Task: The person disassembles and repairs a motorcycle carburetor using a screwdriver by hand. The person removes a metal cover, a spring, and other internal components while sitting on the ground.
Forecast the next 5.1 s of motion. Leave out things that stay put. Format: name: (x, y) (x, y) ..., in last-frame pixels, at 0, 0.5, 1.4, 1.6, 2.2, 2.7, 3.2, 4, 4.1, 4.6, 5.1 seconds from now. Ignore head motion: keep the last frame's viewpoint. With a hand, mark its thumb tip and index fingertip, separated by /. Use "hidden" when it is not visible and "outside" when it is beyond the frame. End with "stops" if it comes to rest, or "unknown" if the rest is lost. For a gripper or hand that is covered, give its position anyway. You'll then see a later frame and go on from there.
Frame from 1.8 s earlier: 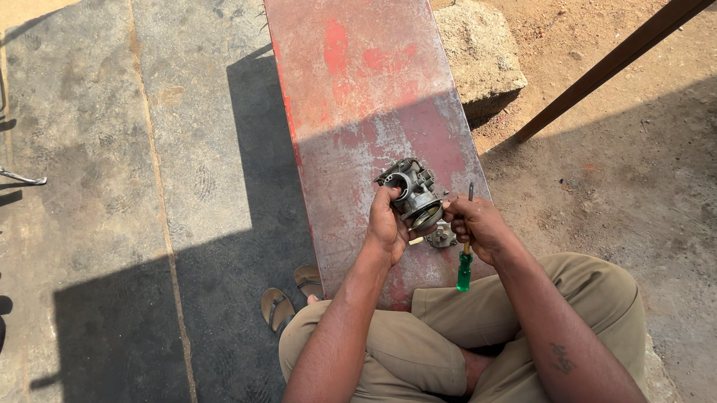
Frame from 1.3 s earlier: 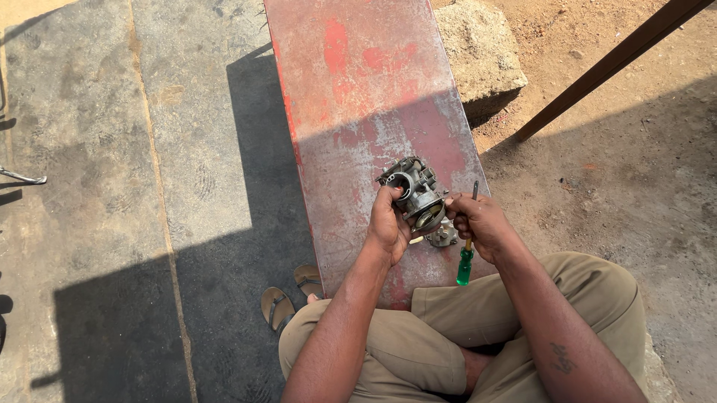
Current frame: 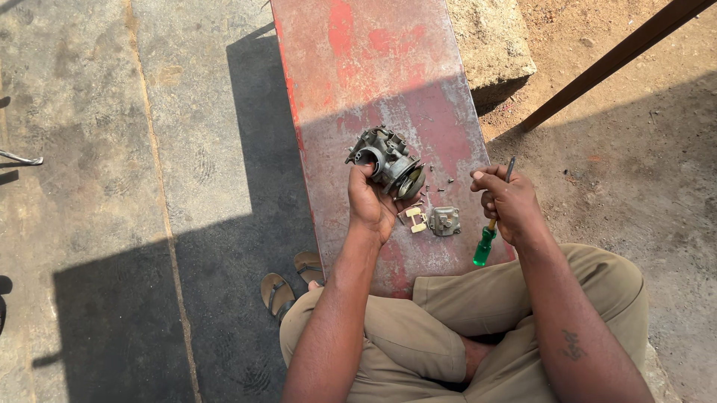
grey metal carburetor body: (382, 158) (396, 164) (370, 160) (368, 159) (372, 163) (375, 162) (390, 168) (373, 159) (374, 160) (377, 160) (384, 161)
green-handled screwdriver: (493, 219) (459, 206) (460, 222) (464, 221) (490, 200) (492, 202) (465, 203) (484, 203) (490, 215) (480, 216) (467, 205)
round brass-coloured metal cover: (410, 182) (425, 194) (426, 201) (431, 197) (466, 194) (464, 204) (458, 196) stops
thin wire coil spring: hidden hidden (404, 183) (401, 182) (405, 183) (407, 182) (421, 192) (445, 193) (440, 193) (433, 196) (428, 193)
black diaphragm slide with needle: hidden (415, 180) (385, 166) (384, 164) (386, 170) (389, 170) (406, 178) (388, 167) (391, 167) (394, 167) (400, 169)
left hand: (369, 164)/(403, 156) (381, 168)/(410, 162) (346, 163)/(393, 156) (345, 162)/(389, 155) (348, 165)/(392, 159) (350, 164)/(395, 160) (369, 166)/(403, 170) (351, 160)/(392, 160) (353, 161)/(393, 160) (354, 160)/(395, 160) (360, 161)/(397, 166)
right hand: (476, 177)/(474, 175) (422, 208)/(435, 176) (427, 218)/(443, 184) (436, 209)/(451, 180) (457, 202)/(476, 198) (466, 199)/(474, 195) (431, 200)/(435, 188) (458, 198)/(463, 188) (453, 200)/(457, 190) (439, 200)/(446, 190) (442, 180)/(440, 174)

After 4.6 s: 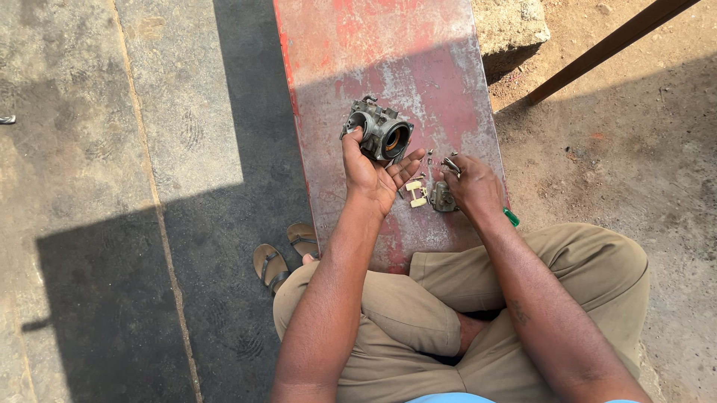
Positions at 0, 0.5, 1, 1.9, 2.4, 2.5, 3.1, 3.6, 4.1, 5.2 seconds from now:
grey metal carburetor body: (379, 130) (386, 132) (418, 144) (419, 145) (411, 141) (409, 142) (392, 133) (389, 133) (398, 132) (404, 131)
green-handled screwdriver: (484, 193) (473, 182) (456, 205) (447, 205) (454, 188) (453, 188) (479, 191) (509, 188) (481, 194) (469, 196)
black diaphragm slide with needle: (397, 139) (403, 141) (436, 160) (437, 161) (438, 158) (438, 159) (452, 146) (482, 140) (473, 140) (464, 140)
left hand: (355, 130)/(398, 131) (360, 131)/(400, 138) (400, 138)/(424, 157) (401, 141)/(421, 160) (394, 136)/(419, 156) (393, 137)/(419, 155) (370, 132)/(399, 141) (367, 131)/(396, 140) (373, 130)/(406, 137) (374, 127)/(422, 130)
right hand: (442, 174)/(449, 164) (448, 154)/(446, 148) (424, 180)/(418, 174) (420, 174)/(418, 177) (426, 173)/(426, 178) (427, 173)/(428, 175) (465, 155)/(458, 155) (494, 143)/(492, 145) (486, 140)/(488, 150) (469, 146)/(466, 146)

